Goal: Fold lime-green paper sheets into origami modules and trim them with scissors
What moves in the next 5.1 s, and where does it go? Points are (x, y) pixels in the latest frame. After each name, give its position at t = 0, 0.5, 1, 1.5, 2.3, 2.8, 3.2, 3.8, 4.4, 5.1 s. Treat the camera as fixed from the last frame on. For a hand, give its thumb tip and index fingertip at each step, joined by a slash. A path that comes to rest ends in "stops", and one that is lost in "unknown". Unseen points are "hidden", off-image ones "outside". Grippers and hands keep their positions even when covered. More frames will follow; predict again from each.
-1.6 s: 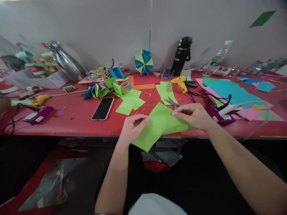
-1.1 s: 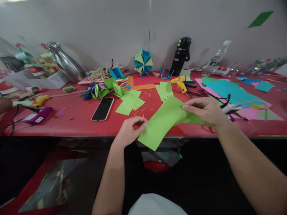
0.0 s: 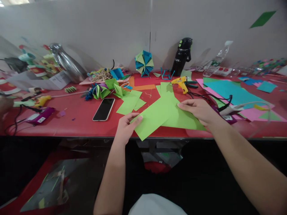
large lime-green folded paper sheet: (166, 115) (167, 116) (164, 115) (162, 138) (158, 140) (163, 129) (172, 118) (168, 136) (156, 130) (164, 116)
left hand: (140, 115)/(141, 114) (143, 124)/(143, 117) (141, 120)/(140, 117) (141, 127)/(143, 123) (159, 123)/(161, 125) (141, 125)/(143, 126) (126, 122)/(127, 123) (150, 122)/(151, 125) (130, 118)/(132, 119) (146, 134)/(138, 110)
right hand: (177, 105)/(178, 107) (176, 107)/(176, 105) (178, 111)/(174, 103) (172, 112)/(172, 115) (162, 124)/(162, 127) (172, 115)/(172, 117) (186, 107)/(185, 108) (166, 121)/(162, 119) (176, 118)/(177, 120) (173, 114)/(171, 111)

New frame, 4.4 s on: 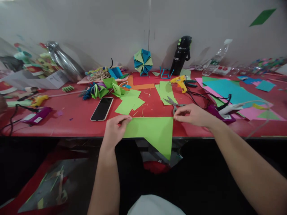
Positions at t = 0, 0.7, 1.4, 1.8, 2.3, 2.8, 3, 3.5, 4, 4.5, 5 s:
large lime-green folded paper sheet: (155, 130) (162, 116) (161, 117) (156, 107) (158, 114) (161, 115) (161, 115) (160, 114) (159, 113) stops
left hand: (129, 118)/(130, 119) (145, 134)/(137, 110) (130, 119)/(131, 111) (136, 125)/(135, 108) (144, 131)/(142, 119) (146, 134)/(145, 122) (137, 127)/(136, 117) (146, 112)/(149, 105) (149, 108)/(148, 102) stops
right hand: (175, 118)/(176, 120) (172, 114)/(170, 111) (181, 114)/(175, 106) (183, 96)/(185, 95) (175, 100)/(180, 97) (174, 99)/(176, 97) (171, 101)/(170, 99) (172, 101)/(174, 104) (171, 102)/(175, 105) (172, 104)/(174, 105) (174, 101)/(177, 105)

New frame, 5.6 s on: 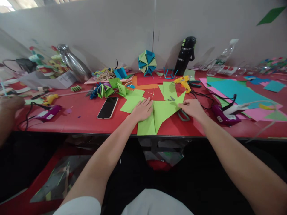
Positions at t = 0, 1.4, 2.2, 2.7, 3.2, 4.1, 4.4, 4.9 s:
large lime-green folded paper sheet: (163, 112) (163, 109) (164, 109) (167, 106) (167, 105) (167, 100) stops
left hand: (152, 107)/(152, 101) (151, 108)/(153, 103) (152, 108)/(153, 102) (150, 107)/(151, 106) (152, 109)/(153, 102) (155, 111)/(156, 105) stops
right hand: (178, 105)/(183, 109) (179, 99)/(181, 105) (181, 105)/(185, 109) (183, 98)/(185, 104) (175, 105)/(181, 109) (175, 99)/(176, 106) (177, 101)/(181, 106) (181, 97)/(182, 97)

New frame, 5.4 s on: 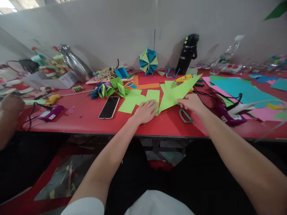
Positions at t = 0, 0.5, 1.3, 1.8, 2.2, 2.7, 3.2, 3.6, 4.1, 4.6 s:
large lime-green folded paper sheet: (174, 96) (179, 97) (187, 96) (188, 92) (187, 91) (182, 95) (177, 101) (169, 104) (154, 98) (149, 99)
lime-green paper strip: (152, 97) (151, 96) (149, 97) (136, 97) (132, 97) (131, 97) (130, 96) (127, 101) stops
left hand: (157, 110)/(157, 102) (156, 109)/(156, 102) (152, 107)/(154, 102) (132, 102)/(136, 95) (137, 109)/(137, 103) (137, 105)/(135, 102) (136, 106)/(135, 100) (147, 98)/(150, 100) (152, 104)/(150, 107) (144, 104)/(142, 105)
right hand: (176, 101)/(181, 105) (180, 106)/(186, 110) (187, 104)/(192, 109) (187, 101)/(192, 106) (187, 101)/(192, 107) (185, 101)/(185, 101) (180, 103)/(180, 102) (173, 103)/(172, 101) (157, 124)/(162, 95) (158, 120)/(159, 98)

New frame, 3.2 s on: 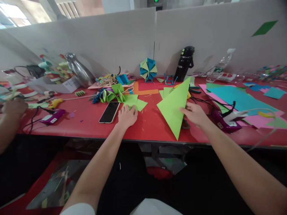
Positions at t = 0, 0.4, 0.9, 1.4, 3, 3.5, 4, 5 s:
large lime-green folded paper sheet: (175, 107) (167, 110) (153, 105) (149, 106) (166, 126) (170, 130) (164, 124) (146, 112)
lime-green paper strip: (130, 102) (123, 112) stops
gray-green handled scissors: (185, 122) (185, 122) (185, 122) (185, 122) hidden hidden hidden (186, 113)
left hand: (136, 111)/(135, 106) (147, 104)/(149, 106) (151, 110)/(149, 113) (143, 110)/(142, 111) (167, 112)/(161, 118) (158, 126)/(151, 133) (160, 122)/(156, 124) (141, 112)/(141, 108)
right hand: (178, 109)/(178, 108) (171, 110)/(170, 107) (155, 130)/(161, 102) (157, 125)/(158, 104) (174, 101)/(173, 102) (175, 98)/(178, 106) (166, 110)/(174, 114) (189, 121)/(189, 118)

